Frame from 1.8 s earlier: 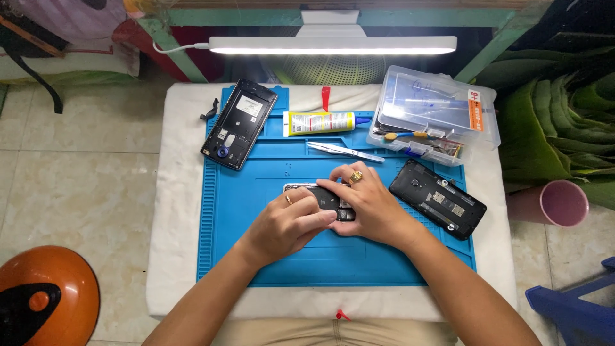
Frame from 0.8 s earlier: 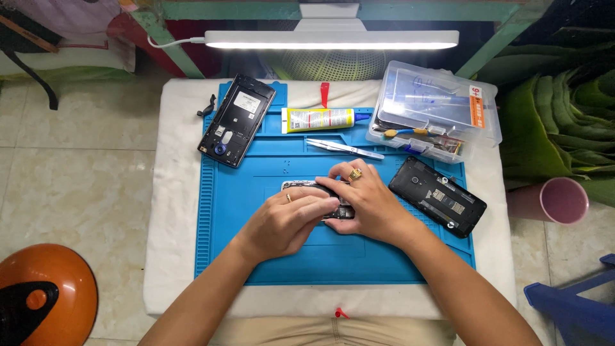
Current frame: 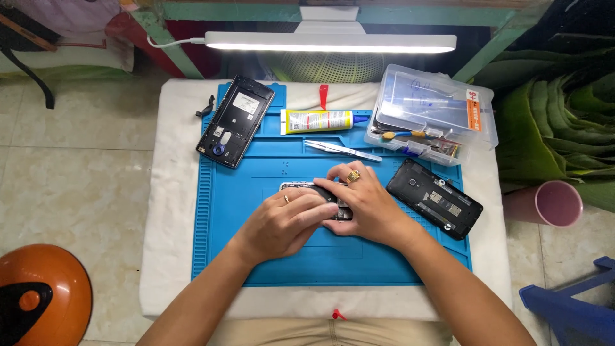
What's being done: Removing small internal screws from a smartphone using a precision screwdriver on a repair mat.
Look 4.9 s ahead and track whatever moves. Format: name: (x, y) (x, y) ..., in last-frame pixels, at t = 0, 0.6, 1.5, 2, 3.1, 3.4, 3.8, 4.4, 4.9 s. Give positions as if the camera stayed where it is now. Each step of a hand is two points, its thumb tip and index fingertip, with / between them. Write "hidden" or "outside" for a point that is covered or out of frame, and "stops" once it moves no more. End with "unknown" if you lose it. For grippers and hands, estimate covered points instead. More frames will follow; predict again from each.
left hand: (325, 218)/(339, 209) (324, 218)/(341, 206) (320, 216)/(337, 204) (318, 213)/(333, 200) (317, 212)/(318, 189) (319, 212)/(322, 191) (321, 219)/(332, 208) (324, 218)/(332, 200) (321, 221)/(326, 210)
right hand: (326, 222)/(317, 183) (325, 222)/(318, 183) (323, 222)/(316, 182) (322, 221)/(315, 182) (323, 221)/(315, 182) (323, 221)/(315, 182) (323, 219)/(315, 181) (319, 219)/(314, 190) (311, 219)/(326, 216)

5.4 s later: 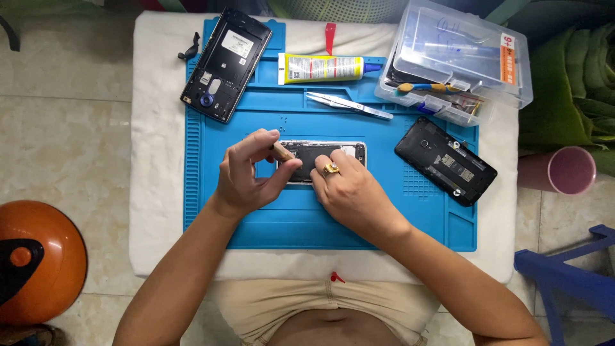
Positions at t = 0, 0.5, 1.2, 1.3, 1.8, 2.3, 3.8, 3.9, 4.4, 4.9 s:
gold precision screwdriver: (283, 153) (286, 150) (287, 149) (287, 149) (290, 150) (292, 152) (268, 133) (272, 134) (274, 137) (276, 140)
left hand: (300, 160)/(277, 134) (297, 156)/(280, 127) (298, 158)/(285, 128) (298, 158)/(286, 129) (300, 157)/(288, 129) (302, 159)/(292, 130) (282, 140)/(252, 107) (286, 143)/(259, 110) (327, 176)/(329, 156) (330, 180)/(335, 161)
right hand: (322, 175)/(326, 182) (322, 172)/(325, 184) (318, 179)/(326, 188) (318, 181)/(326, 189) (309, 183)/(321, 180) (320, 170)/(326, 179) (336, 146)/(347, 142) (339, 174)/(345, 144) (341, 183)/(336, 142) (336, 184)/(335, 142)

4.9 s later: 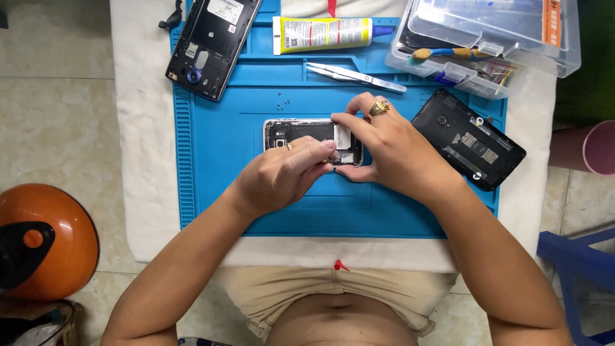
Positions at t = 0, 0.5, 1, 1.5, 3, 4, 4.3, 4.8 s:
gold precision screwdriver: (268, 121) (271, 124) (321, 151) hidden hidden hidden hidden hidden
left hand: (330, 166)/(335, 145) (286, 134)/(259, 98) (317, 161)/(317, 140) (324, 158)/(322, 141) (341, 158)/(363, 142) (341, 156)/(361, 141) (343, 154)/(363, 135) (344, 160)/(361, 142)

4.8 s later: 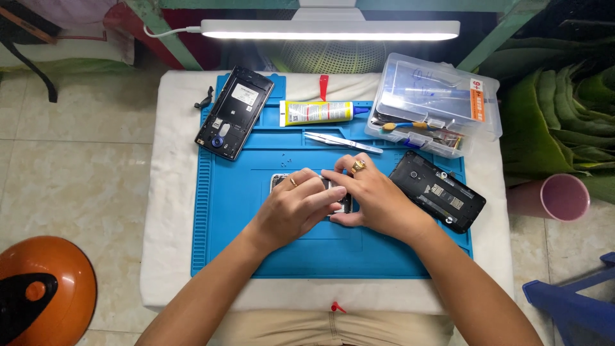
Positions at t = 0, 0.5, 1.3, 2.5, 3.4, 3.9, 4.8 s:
left hand: (337, 203)/(348, 188) (331, 199)/(342, 181) (329, 196)/(338, 179) (327, 196)/(337, 176) (332, 204)/(343, 190) (326, 203)/(336, 195) (301, 191)/(301, 179)
right hand: (331, 215)/(331, 183) (331, 215)/(331, 184) (331, 213)/(334, 186) (330, 213)/(334, 186) (330, 200)/(341, 200) stops

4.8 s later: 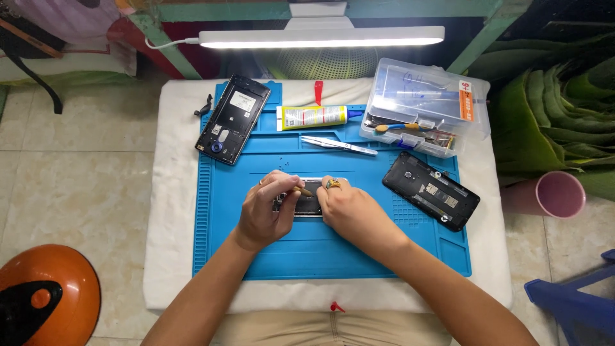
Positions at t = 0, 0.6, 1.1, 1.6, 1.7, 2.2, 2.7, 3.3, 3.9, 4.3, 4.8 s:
left hand: (297, 191)/(297, 180) (295, 189)/(295, 176) (297, 185)/(297, 169) (299, 184)/(302, 167) (302, 185)/(305, 169) (298, 185)/(302, 167) (298, 185)/(301, 169) (304, 188)/(307, 172) (313, 194)/(319, 182) (321, 196)/(330, 184) (329, 205)/(340, 189)
right hand: (327, 202)/(334, 202) (329, 199)/(334, 199) (328, 200)/(337, 201) (331, 198)/(338, 201) (332, 197)/(338, 201) (330, 201)/(328, 199) (327, 196)/(331, 199) (334, 224)/(349, 229) (339, 201)/(343, 205) (338, 196)/(343, 200) (327, 206)/(340, 204)

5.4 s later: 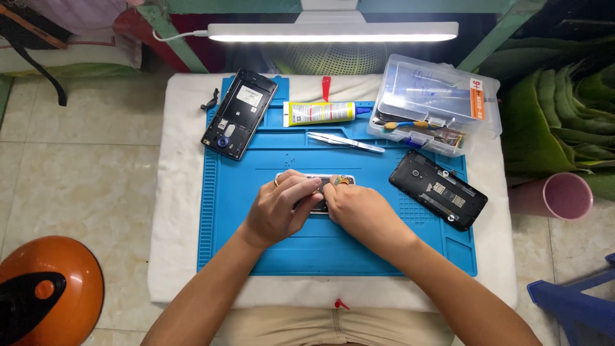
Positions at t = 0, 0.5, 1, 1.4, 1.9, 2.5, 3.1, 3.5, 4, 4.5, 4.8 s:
left hand: (318, 195)/(321, 182) (318, 194)/(319, 181) (317, 194)/(319, 179) (314, 193)/(316, 177) (314, 192)/(316, 177) (314, 191)/(315, 176) (314, 191)/(316, 175) (314, 191)/(316, 174) (313, 190)/(315, 173) (310, 189)/(307, 170) (310, 189)/(307, 171)

